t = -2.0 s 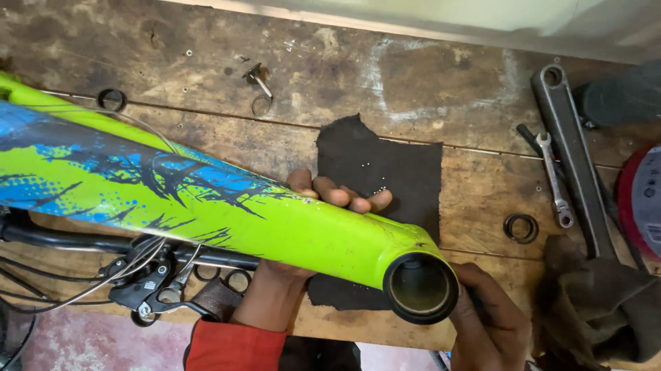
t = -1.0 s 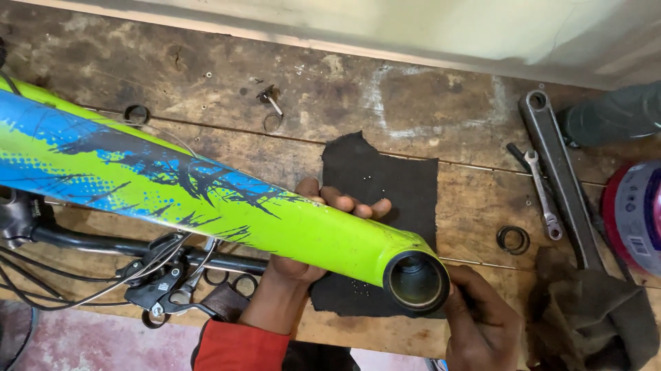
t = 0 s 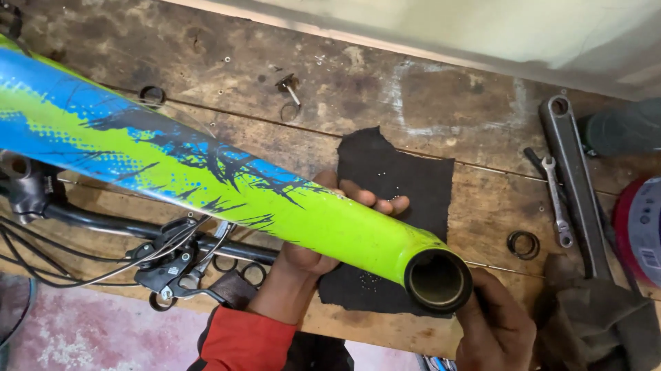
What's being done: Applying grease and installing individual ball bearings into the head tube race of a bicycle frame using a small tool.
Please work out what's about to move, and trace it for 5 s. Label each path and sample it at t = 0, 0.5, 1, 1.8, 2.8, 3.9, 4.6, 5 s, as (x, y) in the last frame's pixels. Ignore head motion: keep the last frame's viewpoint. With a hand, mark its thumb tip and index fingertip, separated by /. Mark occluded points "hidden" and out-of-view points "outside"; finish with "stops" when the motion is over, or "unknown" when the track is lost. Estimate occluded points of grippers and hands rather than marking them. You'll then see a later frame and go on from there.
green and blue bicycle frame: (212, 177) (205, 175) (195, 168) (179, 161) (177, 166) (176, 169) (171, 184) (172, 165)
small black-handled screwdriver: hidden (480, 300) (477, 301) (467, 291) (461, 294) (462, 292) (465, 293) (466, 302)
left hand: (321, 213)/(337, 205) (321, 214)/(340, 200) (320, 217)/(343, 195) (315, 216)/(352, 196) (312, 219)/(344, 198) (314, 221)/(341, 199) (319, 231)/(335, 216) (314, 213)/(350, 197)
right hand: (454, 284)/(456, 274) (460, 284)/(456, 272) (457, 284)/(447, 276) (456, 280)/(447, 273) (448, 280)/(437, 276) (446, 281)/(435, 280) (447, 283)/(442, 274) (446, 285)/(445, 290)

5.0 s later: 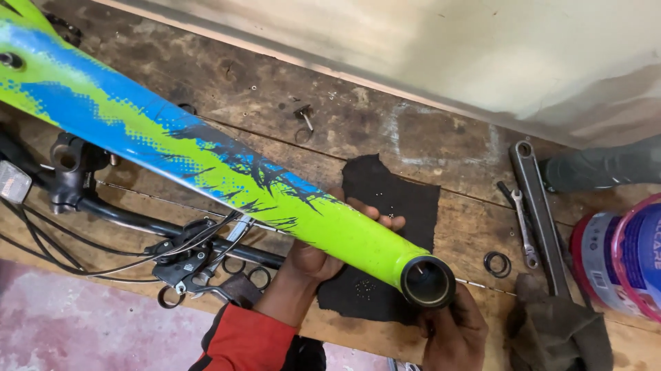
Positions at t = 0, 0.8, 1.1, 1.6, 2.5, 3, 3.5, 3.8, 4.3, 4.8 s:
green and blue bicycle frame: (212, 168) (217, 163) (221, 164) (224, 160) (207, 154) (206, 162) (198, 155) (188, 147) (194, 150) (190, 145)
small black-handled screwdriver: (446, 309) (446, 326) (438, 327) (430, 324) outside (447, 307) (424, 280) (418, 274) (429, 267) (475, 279)
left hand: (323, 218)/(355, 206) (323, 218)/(354, 202) (330, 218)/(368, 207) (323, 221)/(366, 206) (302, 221)/(343, 198) (313, 226)/(348, 207) (300, 226)/(348, 206) (297, 216)/(343, 203) stops
right hand: (429, 293)/(428, 297) (433, 305)/(429, 299) (431, 305)/(423, 307) (421, 305)/(418, 300) (487, 370)/(496, 362) (431, 296)/(446, 290) (417, 284)/(424, 262) (401, 269)/(420, 258) (406, 270)/(418, 257) (496, 277)/(509, 273)

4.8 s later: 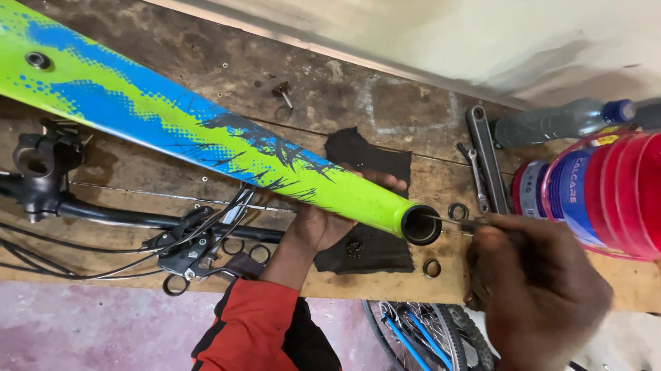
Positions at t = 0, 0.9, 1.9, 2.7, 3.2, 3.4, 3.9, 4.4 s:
green and blue bicycle frame: (212, 139) (232, 147) (133, 115) (146, 111) (104, 97) (71, 64) (81, 59) (92, 63)
small black-handled screwdriver: (473, 227) hidden hidden hidden hidden hidden (539, 331) (525, 346)
left hand: (320, 193)/(360, 176) (338, 212)/(379, 156) (360, 241)/(383, 181) (328, 341)/(336, 271) (454, 308)/(486, 201) (530, 238)/(550, 212) (490, 259)/(538, 155) (478, 216)/(526, 175)
right hand: (488, 223)/(498, 219) (409, 255)/(403, 248) (424, 253)/(422, 244) (456, 272)/(455, 230) (502, 298)/(507, 239) (528, 309)/(520, 252) (521, 311)/(498, 282) (514, 337)/(494, 313)

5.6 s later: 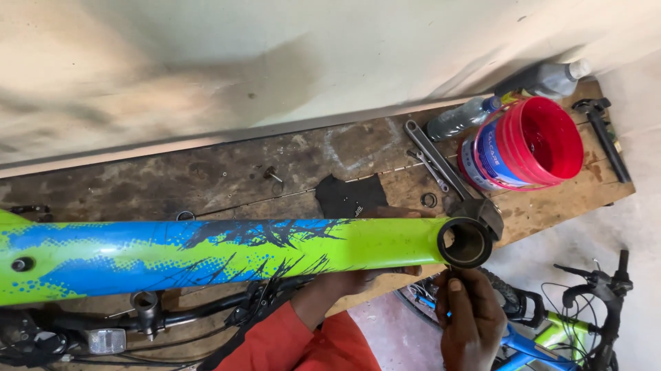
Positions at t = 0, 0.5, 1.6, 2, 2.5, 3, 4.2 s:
green and blue bicycle frame: (217, 253) (217, 251) (223, 251) (227, 251) (233, 251) stops
small black-handled screwdriver: (462, 278) (463, 280) (463, 280) (462, 276) (461, 275) (437, 244) hidden
left hand: (409, 233)/(421, 215) (415, 220)/(435, 215) (407, 239)/(419, 215) (410, 243)/(418, 216) (415, 260)/(420, 215) (421, 272)/(423, 213) (412, 273)/(409, 212)
right hand: (456, 281)/(446, 270) (458, 282)/(449, 266) (457, 280)/(445, 266) (456, 277)/(443, 269) (457, 277)/(447, 266) (440, 273)/(437, 262) (432, 256)/(429, 256)

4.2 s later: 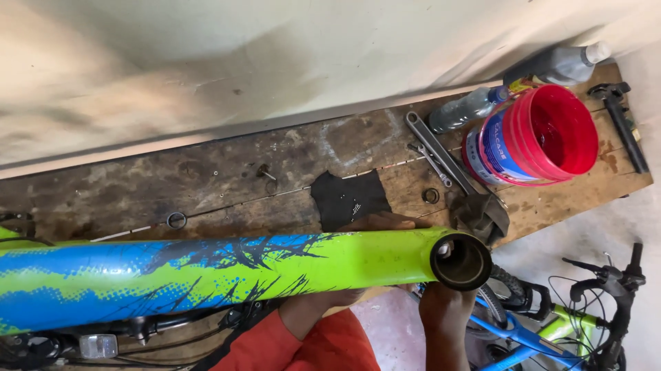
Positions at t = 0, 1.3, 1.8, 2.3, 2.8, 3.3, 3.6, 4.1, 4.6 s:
green and blue bicycle frame: (212, 273) (216, 272) (212, 271) (222, 268) (238, 266) (243, 268) (240, 270) stops
small black-handled screwdriver: hidden hidden hidden hidden hidden hidden hidden (469, 270) (478, 285)
left hand: (408, 292)/(405, 225) (420, 289)/(416, 222) (406, 283)/(414, 222) (420, 281)/(419, 223) (411, 271)/(418, 222) (406, 264)/(415, 221) (406, 267)/(416, 223) (406, 273)/(417, 224) (417, 285)/(418, 223)
right hand: (433, 262)/(430, 262) (445, 259)/(442, 288) (442, 267)/(441, 289) (448, 275)/(454, 295) (446, 249)/(449, 252) (443, 244)/(449, 251) (454, 248)/(456, 258) (459, 265)/(459, 259) (459, 265)/(460, 277)

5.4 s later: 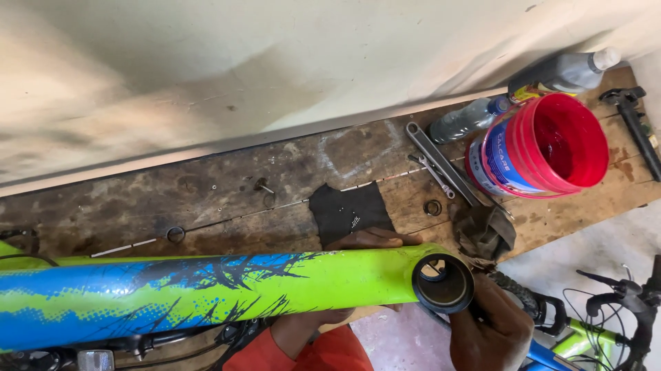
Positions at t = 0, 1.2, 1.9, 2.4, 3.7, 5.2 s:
green and blue bicycle frame: (205, 291) (202, 290) (201, 291) (201, 292) (188, 280) (190, 274)
left hand: (382, 311)/(395, 244) (394, 313)/(396, 246) (400, 314)/(395, 245) (401, 314)/(396, 245) (393, 301)/(389, 241) (397, 294)/(394, 240)
right hand: (445, 281)/(449, 297) (449, 283)/(451, 287) (447, 282)/(449, 292) (445, 281)/(446, 289) (445, 292)/(450, 293) (454, 299)/(450, 284)

